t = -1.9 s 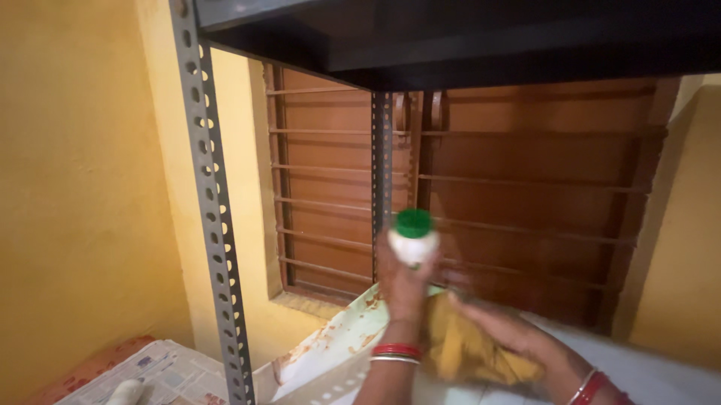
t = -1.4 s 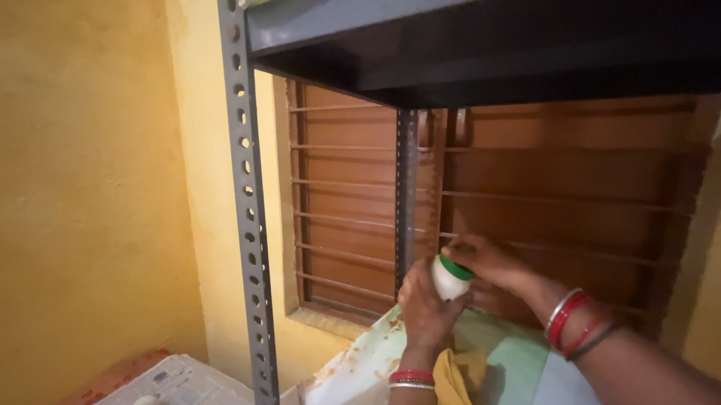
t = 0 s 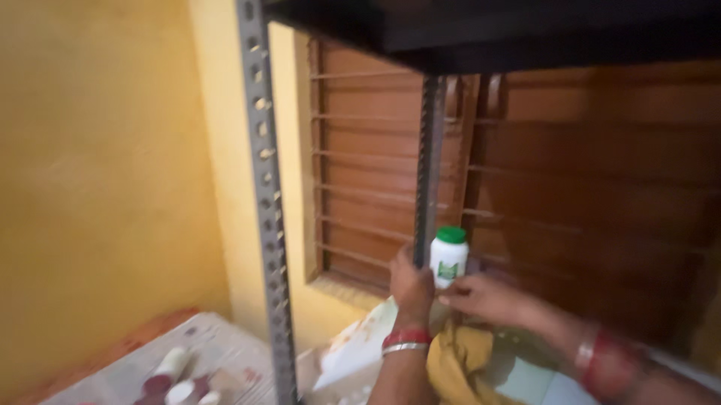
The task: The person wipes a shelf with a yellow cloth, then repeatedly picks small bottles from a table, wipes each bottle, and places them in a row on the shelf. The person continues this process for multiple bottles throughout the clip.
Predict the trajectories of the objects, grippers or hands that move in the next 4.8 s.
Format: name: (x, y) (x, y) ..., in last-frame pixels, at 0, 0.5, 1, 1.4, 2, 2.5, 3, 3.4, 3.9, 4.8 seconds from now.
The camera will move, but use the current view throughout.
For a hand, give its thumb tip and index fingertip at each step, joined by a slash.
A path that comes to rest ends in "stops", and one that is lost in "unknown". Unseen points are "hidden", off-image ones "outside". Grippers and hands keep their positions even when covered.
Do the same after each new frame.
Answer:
yellow cloth: (460, 362) (446, 397) outside outside outside outside outside (27, 357) (172, 282) (520, 327)
small white bottle with pink label: hidden hidden hidden hidden hidden hidden (19, 375) outside (134, 310) (471, 269)
left hand: (423, 269)/(409, 244) (406, 276)/(402, 273) (129, 298)/(187, 250) (31, 337)/(61, 303) (94, 376)/(109, 356) (80, 395)/(98, 381) outside/(42, 353) outside (153, 349)/(140, 282) (478, 264)/(475, 267)
right hand: (443, 300)/(445, 297) (408, 341)/(398, 322) (191, 265)/(183, 265) (3, 328)/(14, 291) (157, 379)/(148, 362) (152, 392)/(164, 361) outside (77, 260)/(68, 273) (183, 213)/(186, 213) (509, 257)/(488, 253)

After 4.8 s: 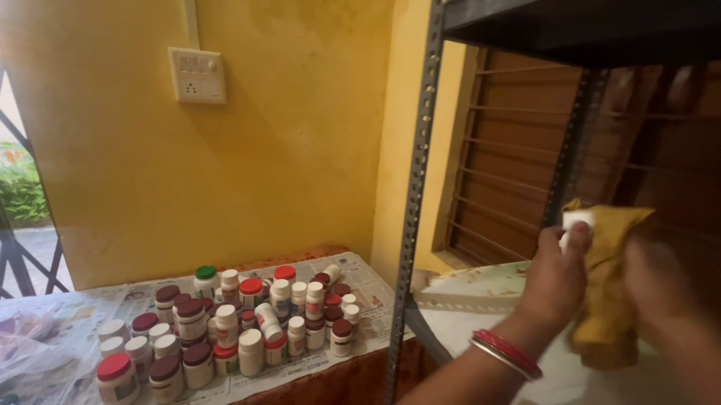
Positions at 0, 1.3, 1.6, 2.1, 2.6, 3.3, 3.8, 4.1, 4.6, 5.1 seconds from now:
yellow cloth: (608, 281) (586, 338) (573, 355) (523, 353) (459, 318) stops
small white bottle with pink label: (576, 231) (548, 289) (554, 270) (518, 221) (603, 290) (609, 284) (604, 278) (599, 273) (599, 272) (592, 264)
left hand: (579, 223)/(584, 234) (525, 264)/(550, 270) (583, 279)/(536, 257) (545, 235)/(511, 212) (625, 310)/(601, 270) (545, 265)/(532, 265) (544, 265)/(532, 267) (542, 268)/(532, 269) (543, 269)/(532, 271) (536, 270)/(525, 267)
right hand: (628, 241)/(611, 238) (599, 296)/(575, 300) (576, 291)/(553, 294) (536, 297)/(517, 290) (608, 279)/(605, 268) (596, 259)/(619, 266) (601, 286)/(614, 251) (603, 279)/(606, 245) (607, 280)/(606, 245) (604, 281)/(610, 251)

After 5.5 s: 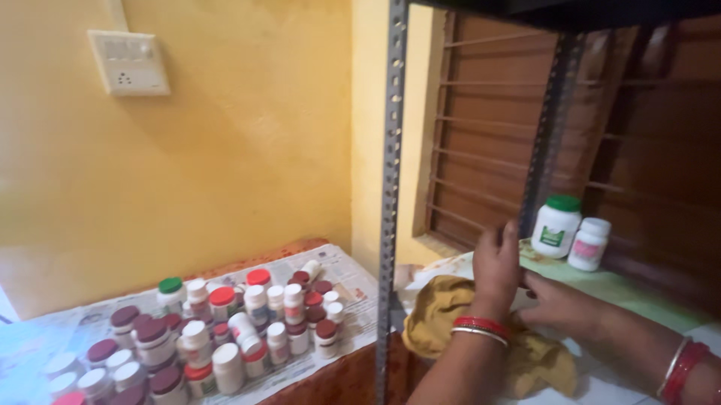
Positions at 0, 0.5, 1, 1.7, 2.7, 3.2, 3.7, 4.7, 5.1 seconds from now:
yellow cloth: (456, 326) (448, 328) (325, 270) (325, 271) (299, 286) (301, 282) (259, 228) (401, 243) (350, 240)
cream bottle with red label: (244, 333) (244, 333) (244, 333) (239, 324) (246, 331) (255, 313) (274, 301) (345, 254) (344, 244)
left hand: (512, 228)/(507, 227) (383, 209)/(386, 207) (310, 282)/(307, 269) (282, 329)/(282, 313) (256, 353)/(264, 345) (252, 324)/(247, 302) (281, 232)/(293, 217) (334, 206)/(336, 198) (356, 229)/(345, 211)
right hand: (513, 316)/(496, 271) (432, 304)/(421, 288) (308, 246)/(312, 228) (319, 249)/(323, 232) (302, 263)/(304, 247) (304, 261)/(306, 244) (284, 251)/(293, 206) (403, 259)/(393, 254) (377, 281)/(386, 221)

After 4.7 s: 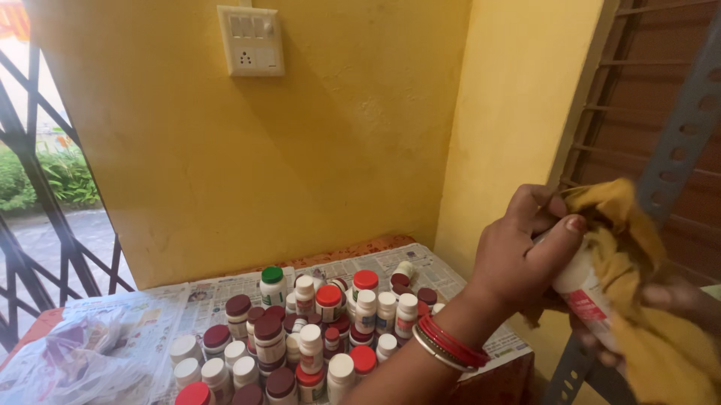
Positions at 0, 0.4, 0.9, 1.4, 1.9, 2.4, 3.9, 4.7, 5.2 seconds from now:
yellow cloth: (636, 281) (567, 269) (635, 210) (648, 257) (660, 260) (637, 346) stops
cream bottle with red label: (584, 295) (598, 286) (622, 272) (577, 261) (635, 298) outside outside outside outside
left hand: (572, 227)/(552, 212) (575, 256)/(547, 228) (657, 281)/(593, 232) (590, 283)/(567, 239) (643, 315)/(621, 267) outside outside stops
right hand: (620, 299)/(579, 282) (576, 322)/(598, 245) (585, 295)/(600, 241) (596, 280)/(614, 239) (658, 245)/(642, 226) outside/(686, 276) outside outside outside

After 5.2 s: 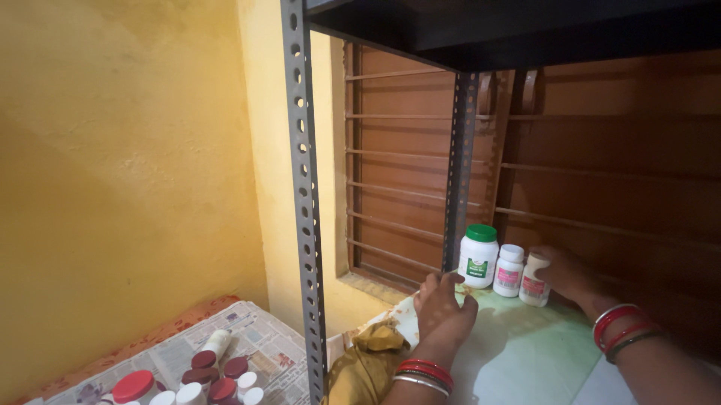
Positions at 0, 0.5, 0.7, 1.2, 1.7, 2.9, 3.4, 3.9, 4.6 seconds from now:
cream bottle with red label: (536, 279) (535, 282) (534, 289) (534, 289) (534, 289) (534, 289) (534, 289) (536, 286) (514, 287)
left hand: (471, 301)/(460, 279) (470, 300)/(460, 279) (470, 299)/(460, 279) (466, 298)/(456, 279) (465, 295)/(454, 278) (466, 295)/(455, 279) (468, 297)/(457, 281) (468, 296)/(458, 280) (465, 279)/(456, 263)
right hand: (537, 271)/(529, 253) (526, 263)/(524, 252) (512, 252)/(515, 235) (500, 256)/(503, 253) (476, 243)/(486, 222) (500, 257)/(505, 249) (502, 262)/(510, 237) (529, 272)/(530, 256) (493, 258)/(506, 240)

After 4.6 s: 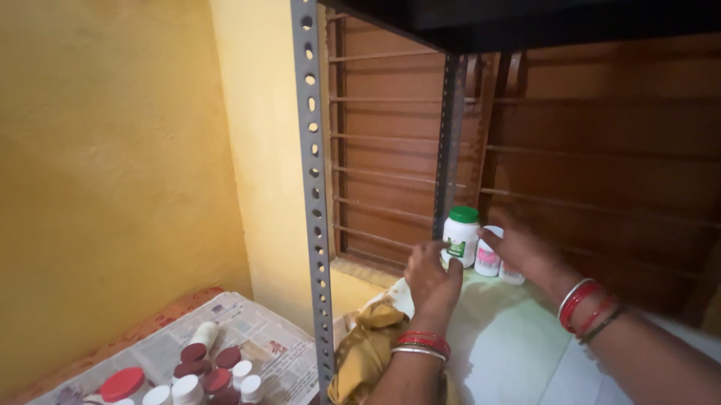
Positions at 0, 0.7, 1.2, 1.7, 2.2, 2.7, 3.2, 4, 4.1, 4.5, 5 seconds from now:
yellow cloth: (366, 349) (415, 373) (238, 375) (96, 368) (73, 369) (78, 369) (20, 372) (200, 370) (253, 333) (423, 242) (561, 276)
white bottle with printed label: hidden outside outside outside outside outside outside (174, 362) (194, 354) (332, 303) (499, 304)
left hand: (456, 259)/(446, 244) (396, 302)/(395, 283) (142, 307)/(161, 290) (16, 350)/(11, 339) outside outside (21, 348)/(10, 334) (192, 310)/(205, 302) (194, 286)/(214, 302) (378, 295)/(319, 255) (544, 323)/(500, 276)
right hand: (479, 237)/(490, 220) (342, 347)/(330, 322) (223, 329)/(229, 296) (57, 334)/(80, 309) (68, 332)/(69, 316) (84, 337)/(82, 317) outside/(46, 339) (181, 368)/(207, 320) (225, 353)/(236, 324) (380, 281)/(376, 252) (553, 261)/(554, 249)

